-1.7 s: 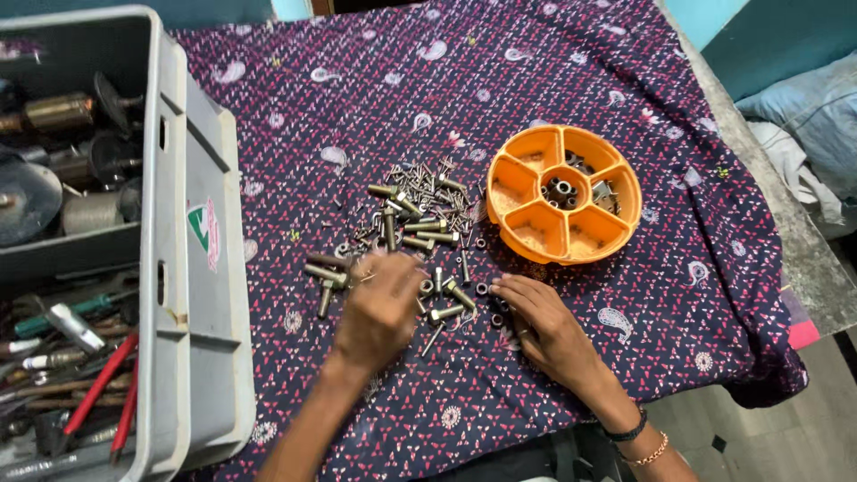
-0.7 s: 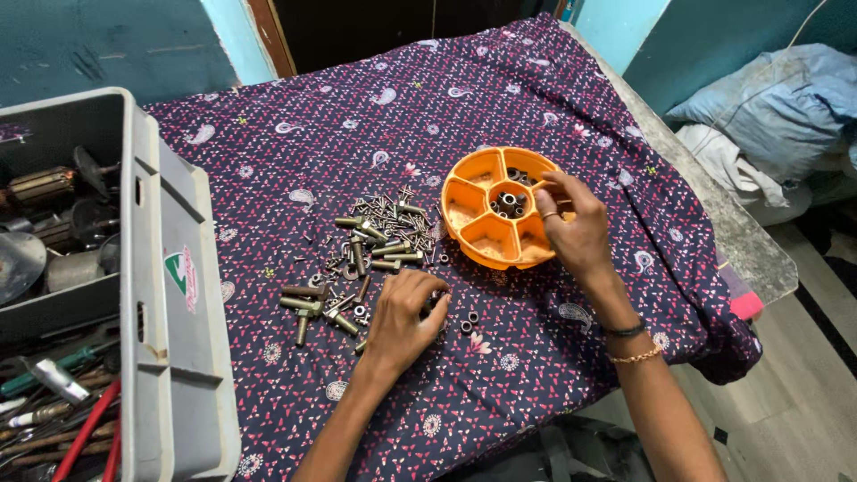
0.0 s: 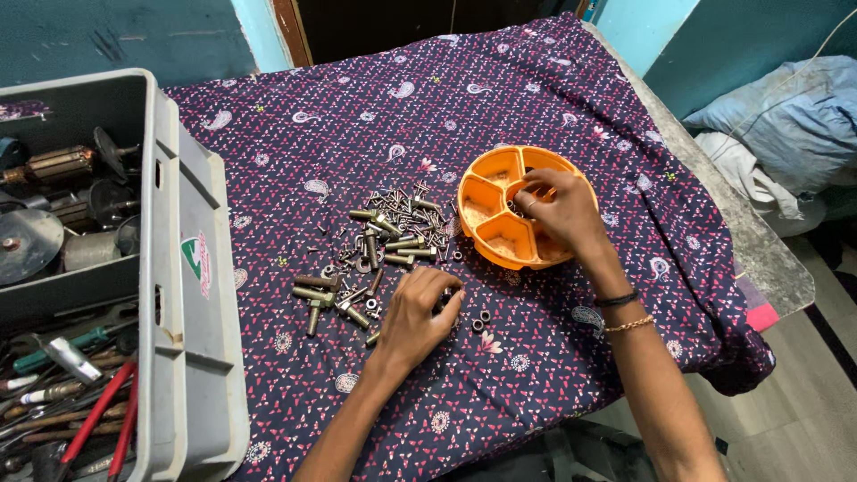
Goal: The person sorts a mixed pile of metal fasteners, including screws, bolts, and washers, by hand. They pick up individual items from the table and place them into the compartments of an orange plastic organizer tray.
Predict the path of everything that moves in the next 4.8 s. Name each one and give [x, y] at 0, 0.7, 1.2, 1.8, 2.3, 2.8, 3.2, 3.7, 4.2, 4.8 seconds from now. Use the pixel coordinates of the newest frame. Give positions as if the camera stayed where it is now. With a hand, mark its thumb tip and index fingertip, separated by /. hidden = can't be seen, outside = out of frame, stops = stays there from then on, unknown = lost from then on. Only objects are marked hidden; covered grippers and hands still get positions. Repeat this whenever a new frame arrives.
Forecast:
orange compartment organizer tray: [526, 205] [526, 205] [526, 205] [526, 205] [526, 205] [526, 205] [526, 205] [531, 199] [544, 251] [550, 263]
pile of mixed bolts, screws and washers: [379, 250] [379, 250] [379, 250] [379, 250] [379, 250] [379, 250] [379, 250] [379, 250] [379, 250] [384, 267]
left hand: [459, 296]/[455, 285] [459, 296]/[456, 286] [468, 291]/[469, 286] [462, 291]/[458, 280] [472, 332]/[479, 314] [471, 327]/[471, 313] [488, 272]/[484, 264] [521, 265]/[520, 248] [496, 325]/[533, 309] [468, 215]/[458, 188]
right hand: [524, 198]/[528, 178] [534, 204]/[530, 187] [485, 312]/[477, 278] [542, 205]/[541, 198] [496, 332]/[483, 304] [491, 321]/[490, 299] [497, 319]/[494, 300] [502, 331]/[498, 316] [558, 243]/[565, 228] [545, 259]/[550, 251]

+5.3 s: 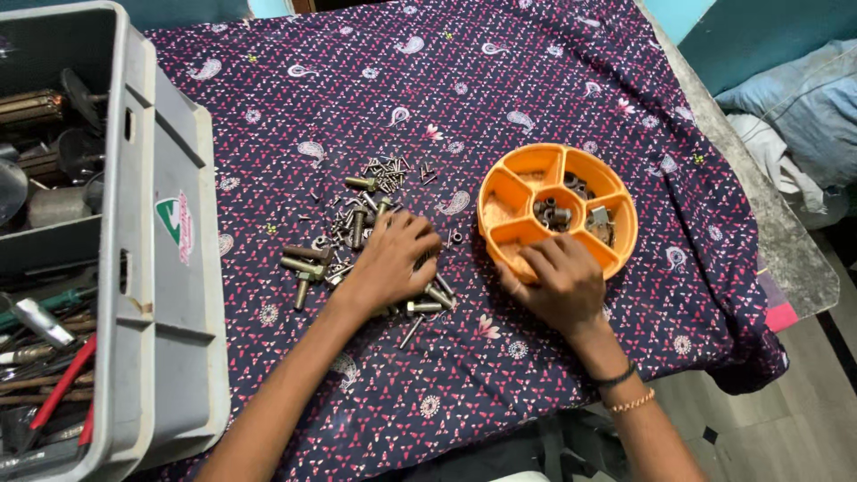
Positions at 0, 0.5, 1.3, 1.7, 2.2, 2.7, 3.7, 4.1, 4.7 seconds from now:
orange compartment organizer tray: [557, 213] [545, 190] stops
pile of mixed bolts, screws and washers: [375, 254] [378, 273] [389, 296] stops
left hand: [432, 262]/[431, 250] [394, 269]/[390, 253] [356, 243]/[364, 238] [331, 239]/[336, 235] [305, 233]/[309, 227] [295, 230]/[300, 223] [383, 267]/[387, 261] [340, 242]/[342, 236] [312, 239]/[313, 234]
right hand: [501, 265]/[522, 256] [418, 238]/[430, 207] [405, 250]/[388, 238] [466, 257]/[444, 244] [477, 261]/[477, 257] [531, 171]/[540, 173] [392, 279]/[381, 252] [535, 160]/[539, 157] [537, 164]/[543, 179]

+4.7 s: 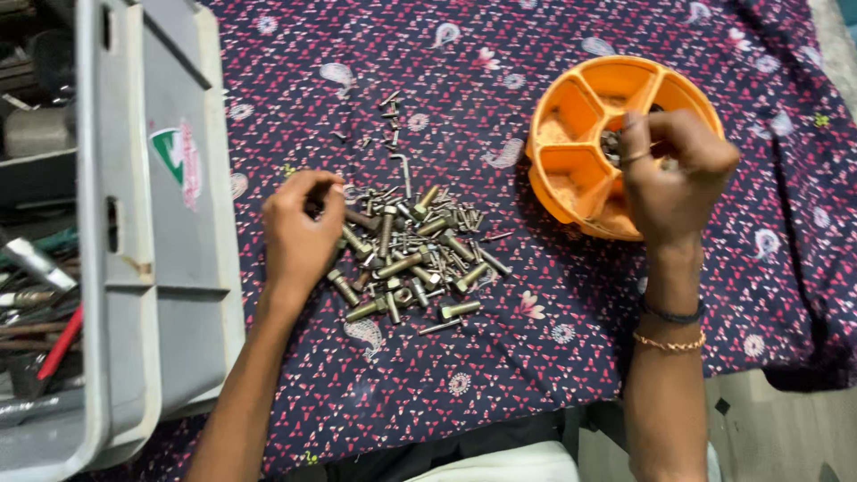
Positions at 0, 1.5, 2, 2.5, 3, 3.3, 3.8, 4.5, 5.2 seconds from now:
narrow steel sleeve: hidden hidden hidden hidden hidden [586, 131] [633, 139] [630, 142] hidden
small steel spacer: hidden hidden hidden hidden hidden hidden hidden [418, 247] [628, 137]
left hand: [336, 188]/[336, 181] [349, 193]/[351, 188] [360, 200]/[362, 192] [365, 296]/[386, 278] [368, 283]/[375, 261] [378, 281]/[377, 260] [387, 269]/[383, 251] [417, 251]/[425, 245] [383, 218]/[395, 217]
right hand: [626, 118]/[629, 138] [415, 250]/[402, 230] [440, 265]/[420, 244] [441, 258]/[426, 239] [415, 301]/[407, 282] [577, 149]/[580, 127] [634, 136]/[640, 122] [432, 277]/[417, 241] [662, 125]/[665, 115]

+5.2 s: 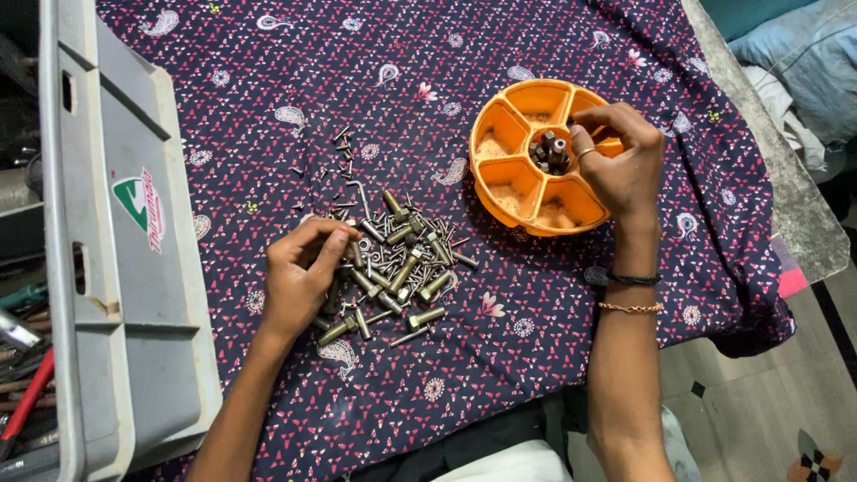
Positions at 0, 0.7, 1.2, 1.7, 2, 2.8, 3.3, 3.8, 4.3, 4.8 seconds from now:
pile of mixed bolts, screws and washers: [388, 268] [388, 268] [388, 268] [372, 267] [372, 265] [375, 259] [370, 261] [369, 256] stops
left hand: [342, 233]/[354, 232] [309, 219]/[320, 221] [293, 210]/[305, 213] [312, 217]/[311, 216] [318, 225]/[316, 220] [359, 255]/[355, 233] [346, 226]/[341, 220] [296, 206]/[296, 205] [300, 207]/[301, 207] [306, 210]/[307, 210]
right hand: [579, 127]/[581, 119] [569, 124]/[573, 138] [546, 135]/[552, 133] [373, 292]/[361, 254] [394, 287]/[367, 251] [400, 236]/[378, 211] [395, 244]/[374, 224] [404, 239]/[392, 221] [396, 251]/[369, 233] [390, 251]/[365, 239]

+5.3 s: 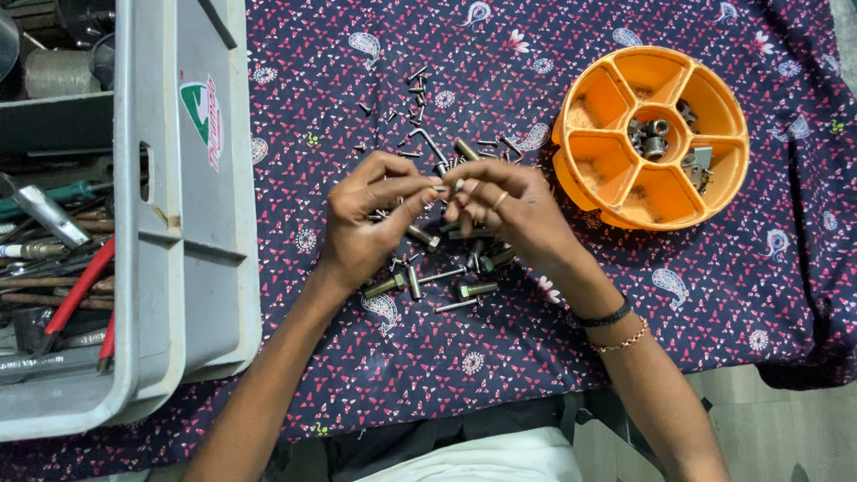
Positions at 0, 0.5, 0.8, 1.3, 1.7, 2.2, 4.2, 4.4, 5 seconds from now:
left hand: [428, 195]/[432, 179] [436, 204]/[442, 168] [456, 237]/[462, 190] [431, 209]/[424, 180] [418, 201]/[415, 174] stops
right hand: [468, 183]/[448, 178] [505, 164]/[499, 160] [506, 189]/[496, 164] [533, 212]/[514, 188] [540, 238]/[521, 221] [533, 222]/[527, 205] [676, 102]/[675, 85] [678, 103]/[675, 86] [683, 140]/[666, 98]

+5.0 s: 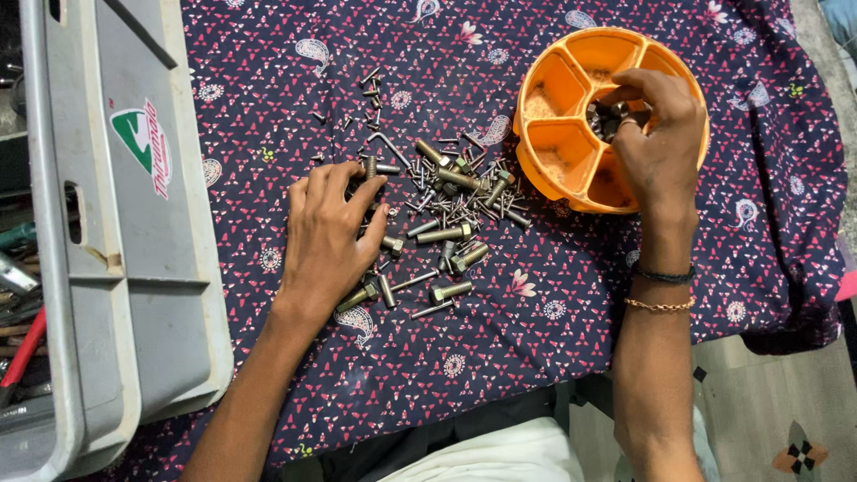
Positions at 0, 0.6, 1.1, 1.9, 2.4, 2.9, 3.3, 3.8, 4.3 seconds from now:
pile of mixed bolts, screws and washers: [422, 217] [419, 218] [416, 217] [417, 217] [415, 217] [413, 217] [410, 221] [398, 222] [398, 221]
large brass-colored hex bolt: hidden hidden hidden [400, 207] [347, 175] [360, 188] stops
left hand: [383, 207]/[379, 179] [374, 199]/[363, 177] [375, 201]/[365, 176] [381, 215]/[398, 184] [358, 182]/[357, 157] [356, 197]/[356, 175] [318, 180]/[328, 164] [283, 184]/[299, 158] [318, 205]/[335, 184]
right hand: [641, 121]/[620, 81] [490, 202]/[447, 155] [497, 208]/[454, 146] [514, 181]/[480, 142] [414, 236]/[386, 212] [401, 234]/[401, 218] [443, 186]/[445, 157] [443, 199]/[464, 143] [419, 226]/[424, 164]

